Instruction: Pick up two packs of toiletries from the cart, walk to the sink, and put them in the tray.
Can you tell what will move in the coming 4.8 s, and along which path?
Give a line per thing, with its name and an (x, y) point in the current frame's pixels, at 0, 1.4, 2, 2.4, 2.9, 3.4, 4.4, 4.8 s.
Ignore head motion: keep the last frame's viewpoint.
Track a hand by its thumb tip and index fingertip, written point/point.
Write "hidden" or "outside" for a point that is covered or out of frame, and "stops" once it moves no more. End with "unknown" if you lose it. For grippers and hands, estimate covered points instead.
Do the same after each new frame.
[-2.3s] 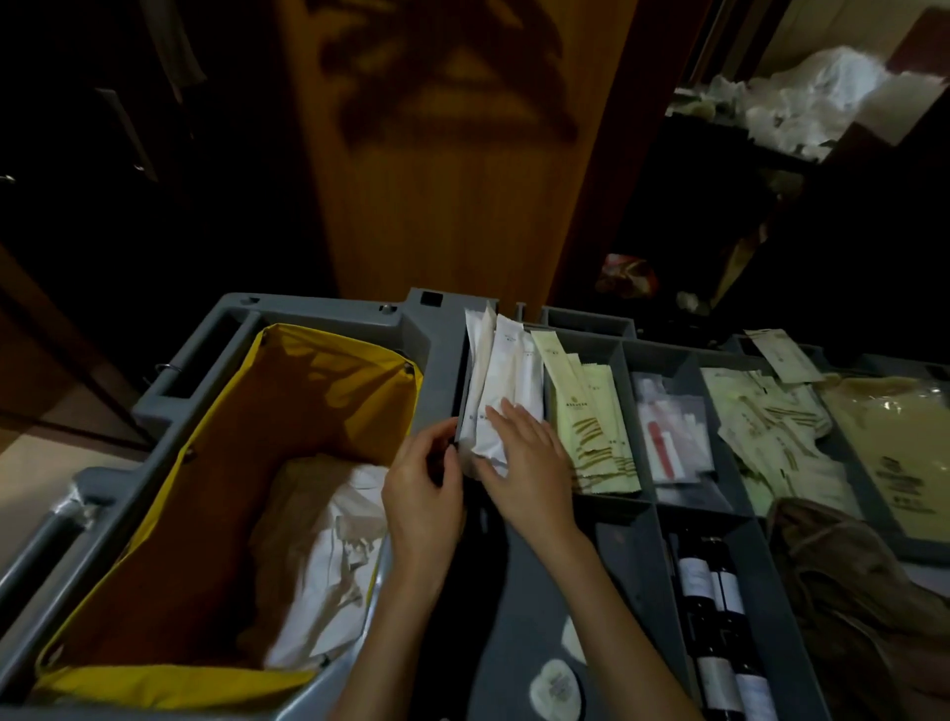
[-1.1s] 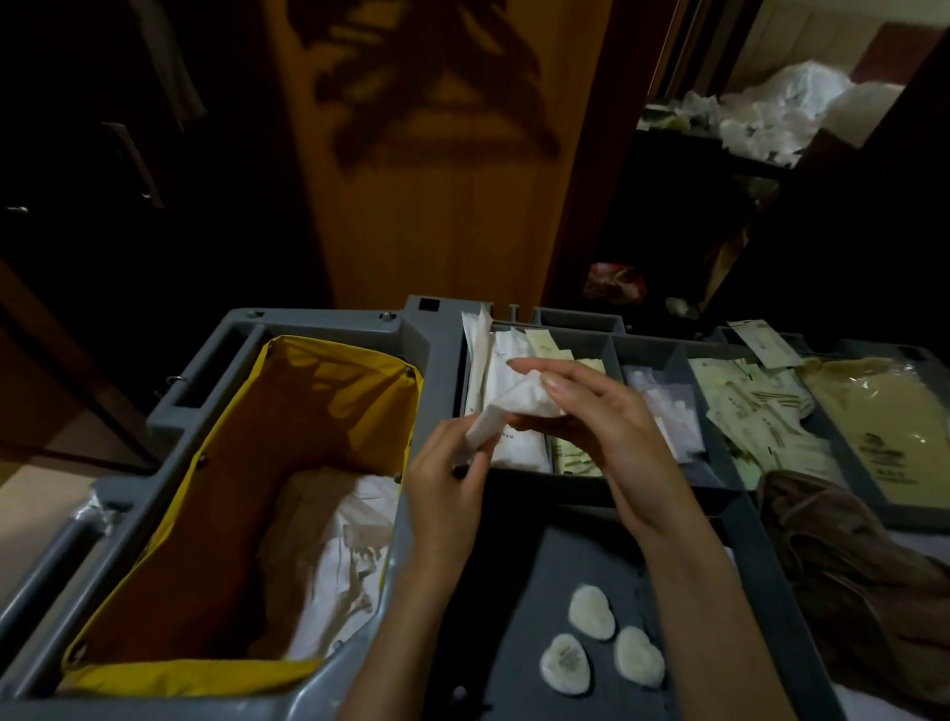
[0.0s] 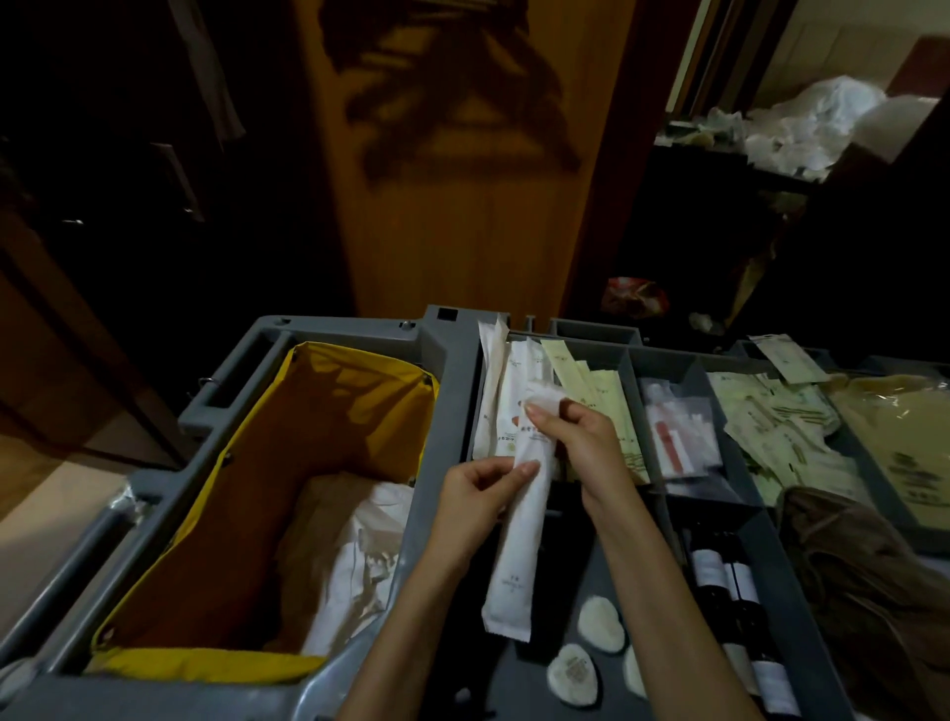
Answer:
long white toiletry packet: (522, 513) (483, 463) (476, 455) (473, 452) (486, 439) (567, 477) outside hidden
long white toiletry packet: hidden (526, 417) (511, 404) (512, 418) (554, 369) (627, 499) outside hidden
left hand: (535, 468)/(540, 473) (486, 449)/(491, 440) (476, 445)/(477, 436) (473, 443)/(474, 433) (486, 435)/(485, 436) (570, 463)/(576, 476) outside unknown
right hand: (524, 409)/(522, 404) (519, 378)/(535, 354) (526, 400)/(527, 376) (529, 448)/(497, 443) (518, 380)/(541, 367) (618, 400)/(604, 412) outside unknown

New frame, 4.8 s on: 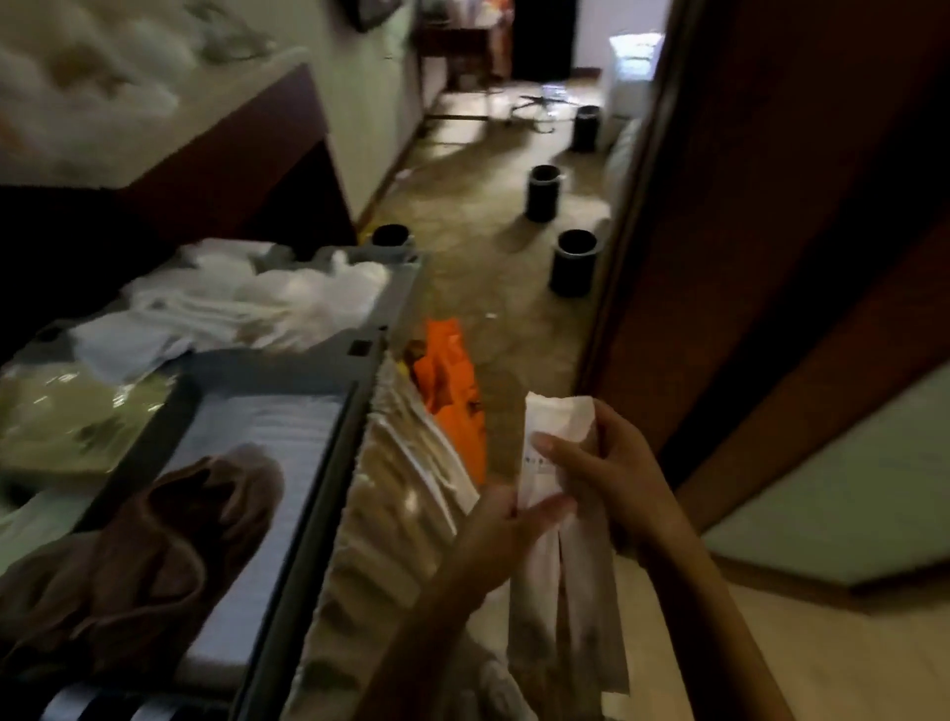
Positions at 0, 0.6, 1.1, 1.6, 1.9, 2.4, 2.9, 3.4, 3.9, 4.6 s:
long white toiletry packet: (537, 535) (826, 598) outside outside outside outside outside outside hidden outside
long white toiletry packet: (588, 543) (885, 661) outside outside outside outside outside outside hidden outside
left hand: (566, 488)/(566, 489) (883, 550)/(865, 571) outside outside outside outside outside outside outside outside
right hand: (536, 439)/(541, 406) (884, 516)/(889, 510) outside outside outside outside outside outside unknown

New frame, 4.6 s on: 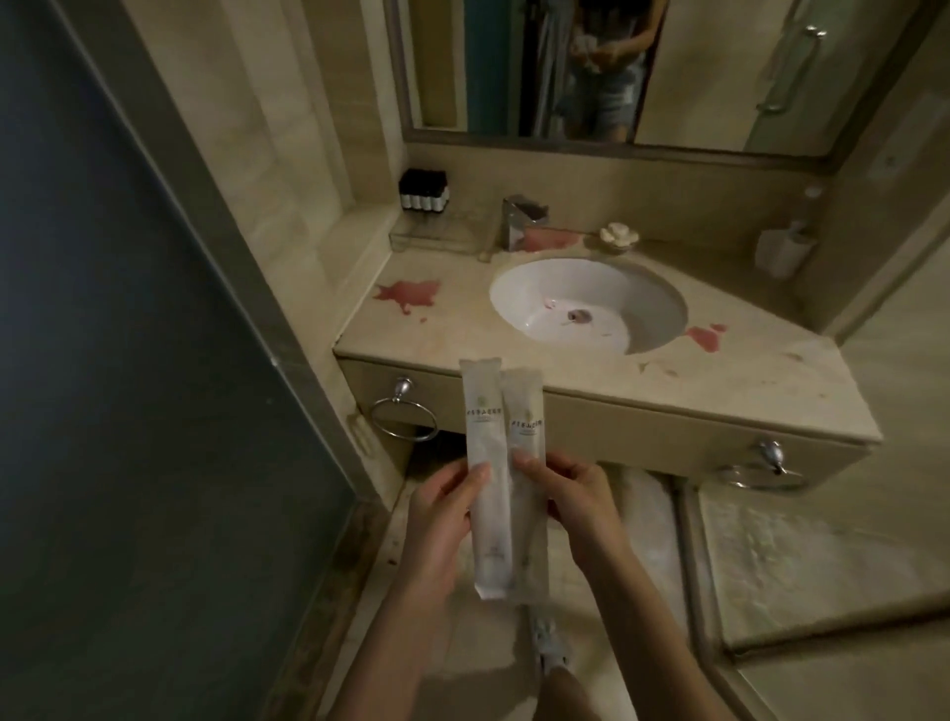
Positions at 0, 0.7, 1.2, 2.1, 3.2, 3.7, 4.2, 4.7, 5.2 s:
long white toiletry packet: (487, 479) (500, 307) (444, 245) (427, 209) (342, 240) stops
long white toiletry packet: (525, 485) (525, 278) (459, 220) (438, 189) (356, 220) stops
left hand: (491, 472)/(489, 457) (513, 297)/(506, 299) (454, 232)/(449, 239) (431, 206)/(430, 210) (337, 248)/(335, 246) (372, 221)/(371, 221) (434, 255)/(434, 253) (435, 246)/(435, 251) (415, 267)/(423, 270)
right hand: (515, 456)/(508, 457) (516, 294)/(515, 298) (460, 248)/(462, 253) (439, 218)/(439, 220) (359, 243)/(366, 242) (395, 230)/(396, 232) (462, 244)/(470, 253) (460, 250)/(463, 255) (461, 256)/(460, 256)

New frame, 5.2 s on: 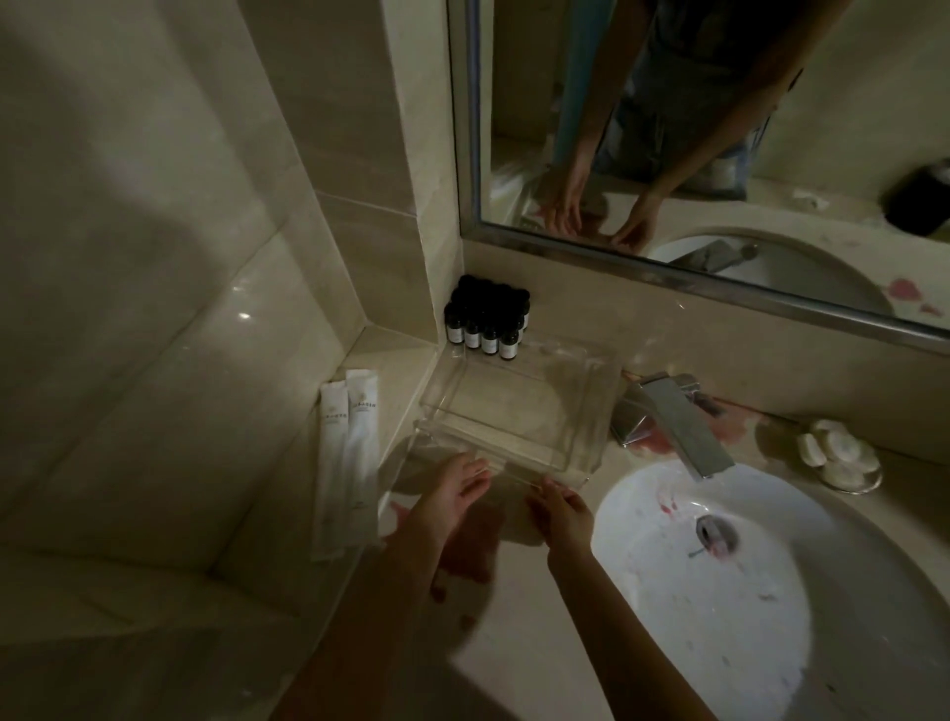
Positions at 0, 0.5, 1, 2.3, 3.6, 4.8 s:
long white toiletry packet: (330, 470) (330, 470) (330, 470) (330, 470) (330, 470) (348, 464)
clear plastic tray drawer: (508, 430) (495, 455) (494, 452) (489, 463) (492, 465) (498, 458)
left hand: (458, 467)/(471, 465) (451, 484)/(468, 494) (452, 476)/(459, 483) (451, 528)/(463, 501) (451, 516)/(467, 516) (365, 505)/(368, 485)
right hand: (543, 481)/(542, 488) (539, 507)/(536, 514) (538, 505)/(535, 508) (530, 525)/(529, 532) (542, 519)/(551, 535) (372, 499)/(377, 496)

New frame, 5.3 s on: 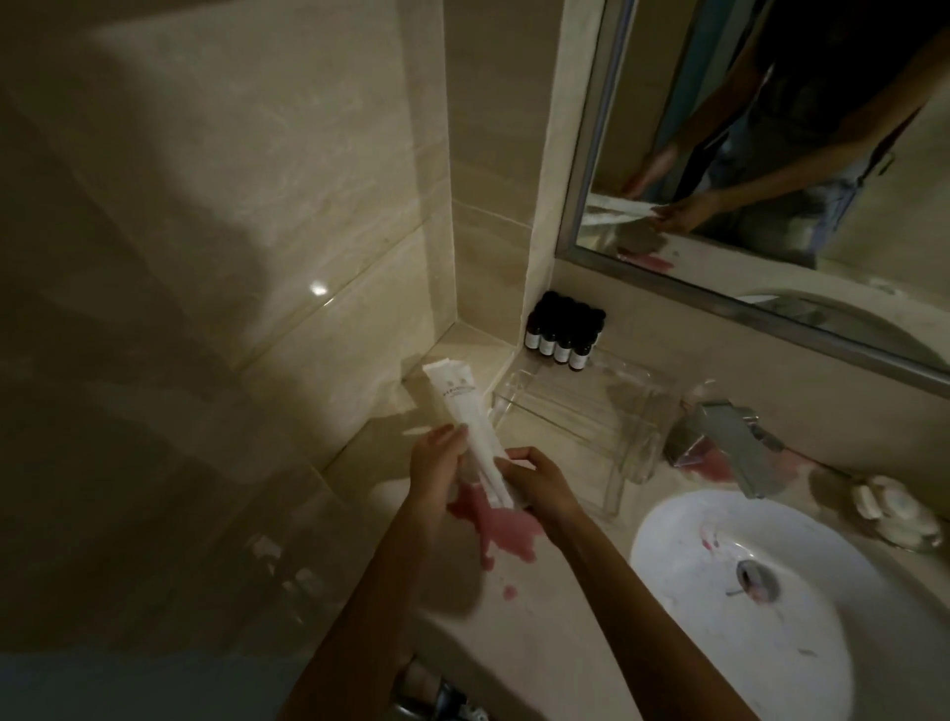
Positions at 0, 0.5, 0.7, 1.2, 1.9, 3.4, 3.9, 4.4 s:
long white toiletry packet: (469, 434) (550, 446) (560, 454) (554, 455) (569, 429) (578, 415) stops
long white toiletry packet: (481, 428) (559, 442) (567, 448) (560, 450) (574, 422) (582, 408) stops
left hand: (463, 431)/(464, 436) (541, 422)/(539, 429) (554, 440)/(542, 442) (548, 451)/(530, 449) (555, 425)/(563, 427) (528, 405)/(536, 404) (521, 405)/(538, 396) (510, 398)/(538, 395)
right hand: (495, 461)/(500, 461) (602, 476)/(597, 473) (618, 482)/(615, 475) (611, 474)/(615, 465) (583, 475)/(590, 459) (602, 450)/(600, 438) (606, 450)/(607, 432) (617, 438)/(615, 431)

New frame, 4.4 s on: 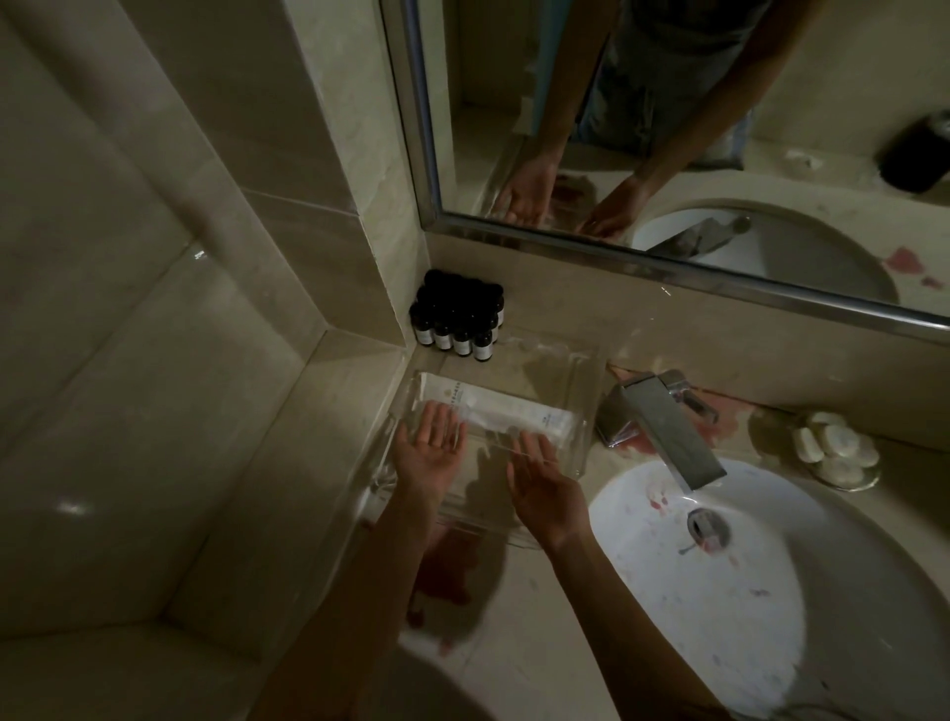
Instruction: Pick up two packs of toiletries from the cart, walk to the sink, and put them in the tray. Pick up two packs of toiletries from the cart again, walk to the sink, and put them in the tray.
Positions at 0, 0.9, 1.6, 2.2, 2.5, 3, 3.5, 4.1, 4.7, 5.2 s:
left hand: (409, 416)/(443, 403) (441, 523)/(441, 506) outside unknown
right hand: (531, 459)/(537, 428) (561, 517)/(553, 495) outside unknown

